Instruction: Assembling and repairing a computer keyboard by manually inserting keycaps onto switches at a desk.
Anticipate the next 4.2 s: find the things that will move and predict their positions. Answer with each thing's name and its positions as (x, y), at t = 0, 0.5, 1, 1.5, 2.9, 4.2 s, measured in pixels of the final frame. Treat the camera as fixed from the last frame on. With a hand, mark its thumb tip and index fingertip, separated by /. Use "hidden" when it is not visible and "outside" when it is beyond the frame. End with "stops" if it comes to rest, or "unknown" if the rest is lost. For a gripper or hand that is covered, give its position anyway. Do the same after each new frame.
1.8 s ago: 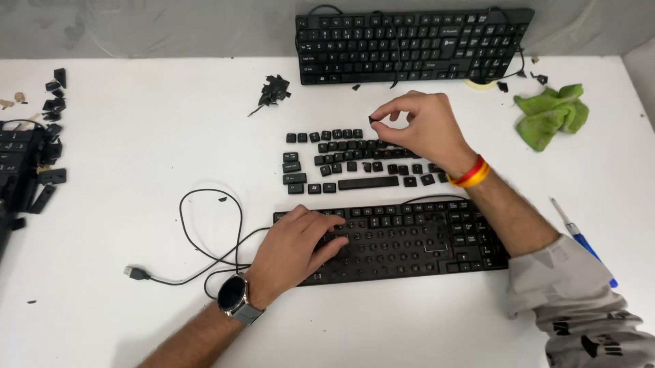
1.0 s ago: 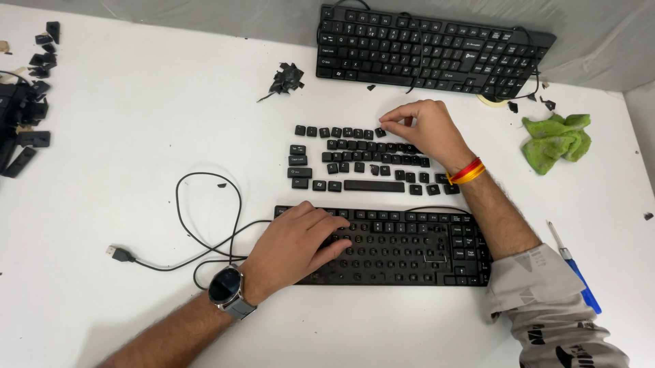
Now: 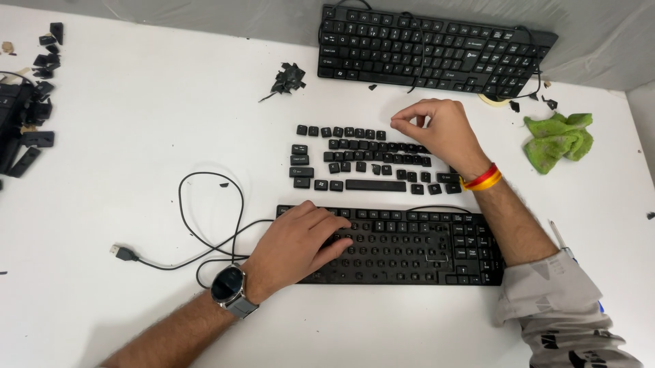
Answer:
left hand: (347, 246)/(343, 226) (342, 237)/(344, 223) (340, 239)/(346, 225) (341, 238)/(347, 226) (332, 267)/(339, 259) (331, 275)/(331, 270)
right hand: (396, 126)/(397, 122) (384, 241)/(384, 223) (385, 242)/(385, 225) (384, 240)/(385, 224) (393, 245)/(383, 229) (394, 243)/(386, 232)

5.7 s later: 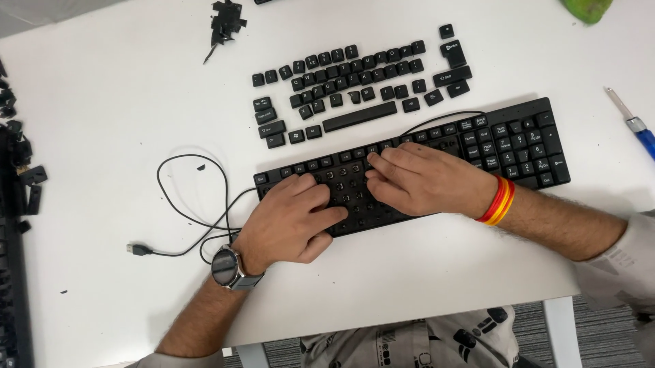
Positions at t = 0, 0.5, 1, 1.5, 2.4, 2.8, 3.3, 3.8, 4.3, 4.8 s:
small black keycap: hidden hidden (374, 176) (358, 205) (352, 215) (350, 218) (375, 57) (355, 38) stops
left hand: (326, 228)/(339, 215) (323, 231)/(334, 217) (335, 219)/(337, 210) (353, 222)/(344, 207) (341, 219)/(338, 210) (347, 224)/(337, 217) (313, 244)/(303, 233) (210, 337)/(196, 325) (203, 268)/(199, 257) (191, 260)/(189, 248)
right hand: (384, 178)/(376, 172) (373, 174)/(386, 173) (377, 176)/(392, 166) (365, 204)/(376, 187) (366, 225)/(359, 214) (359, 225)/(353, 212) (383, 61)/(389, 27) (362, 44)/outside (360, 32)/outside (360, 35)/outside

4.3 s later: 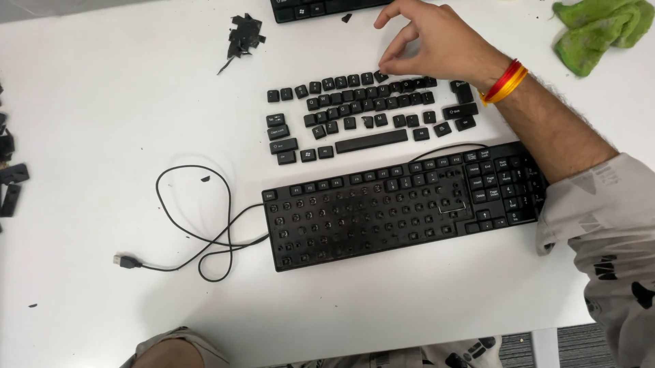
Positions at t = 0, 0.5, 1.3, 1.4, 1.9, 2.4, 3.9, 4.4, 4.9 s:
small black keycap: (380, 76) (378, 74) (401, 79) stops
small black keycap: (391, 184) (391, 184) (391, 184) (391, 184) hidden hidden hidden (415, 191) (398, 216)
left hand: (197, 280)/(195, 268) (186, 271)/(187, 257) (350, 340)/(371, 299) (370, 312)/(392, 276) (386, 227)/(403, 200) (386, 237)/(397, 208) (381, 230)/(396, 201) (384, 232)/(395, 204) (401, 234)/(395, 218)
right hand: (385, 67)/(380, 29) (384, 70)/(379, 30) (413, 199)/(415, 179) (413, 211)/(414, 188) (420, 222)/(419, 202) (421, 222)/(420, 205) (423, 219)/(418, 211) (429, 212)/(441, 207) (418, 225)/(438, 204)

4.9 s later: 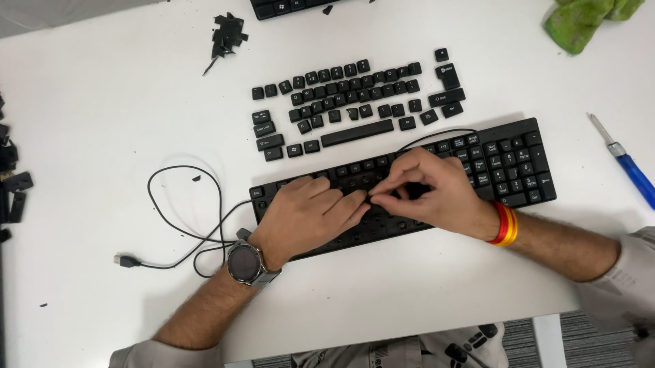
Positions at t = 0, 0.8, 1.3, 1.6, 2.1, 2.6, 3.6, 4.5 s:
small black keycap: (369, 197) (370, 199) (373, 202) (371, 197) (387, 107) (370, 57) (366, 57) (369, 62)
left hand: (365, 211)/(356, 195) (362, 210)/(358, 195) (346, 205)/(367, 196) (347, 205)/(363, 193) (346, 204)/(352, 189) (342, 210)/(348, 194) (343, 207)/(346, 191) (338, 201)/(339, 180)
right hand: (380, 201)/(395, 179) (379, 207)/(386, 187) (377, 212)/(389, 188) (378, 207)/(389, 185) (396, 112)/(412, 80) (376, 64)/(369, 19) (368, 62)/(363, 21) (376, 161)/(372, 138)

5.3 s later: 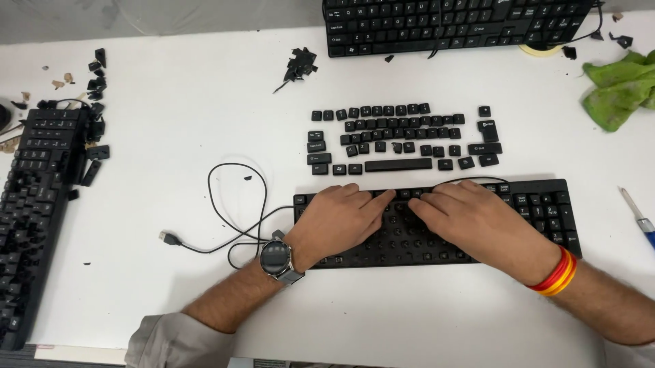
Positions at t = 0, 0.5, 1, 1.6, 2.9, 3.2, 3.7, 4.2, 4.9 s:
right hand: (437, 218)/(419, 204) (437, 218)/(419, 204) (436, 207)/(434, 205) (427, 203)/(433, 208) (431, 217)/(423, 205) (426, 211)/(419, 203) (427, 208)/(417, 201) (423, 210)/(413, 199) (425, 200)/(425, 200)

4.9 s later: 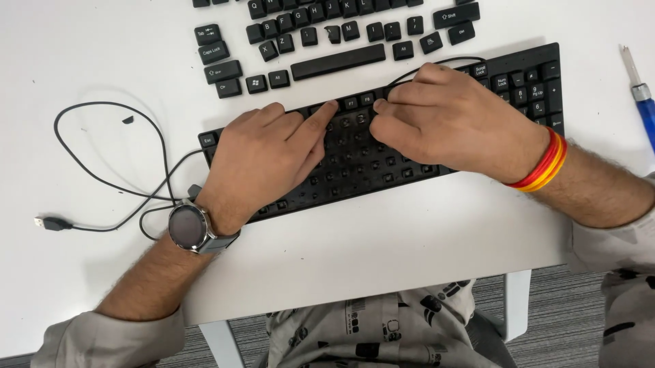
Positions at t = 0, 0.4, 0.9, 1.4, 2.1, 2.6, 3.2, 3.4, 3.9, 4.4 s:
small black keycap: hidden (373, 128) (387, 105) (468, 36) (359, 147) (352, 150) outside outside outside outside
black keyboard with missing keycaps: (381, 137) (381, 137) (383, 146) (377, 144) (373, 128) (366, 125) stops
left hand: (318, 136)/(328, 105) (318, 136)/(331, 104) (325, 138)/(331, 112) (322, 135)/(329, 110) (349, 159)/(363, 154) (342, 156)/(358, 158) (346, 191)/(345, 189) (340, 192)/(337, 191) stops
right hand: (388, 118)/(389, 119) (376, 139)/(408, 137) (394, 106)/(425, 98) (503, 17)/(548, 18) (379, 164)/(382, 148) (367, 174)/(381, 160) outside outside outside outside

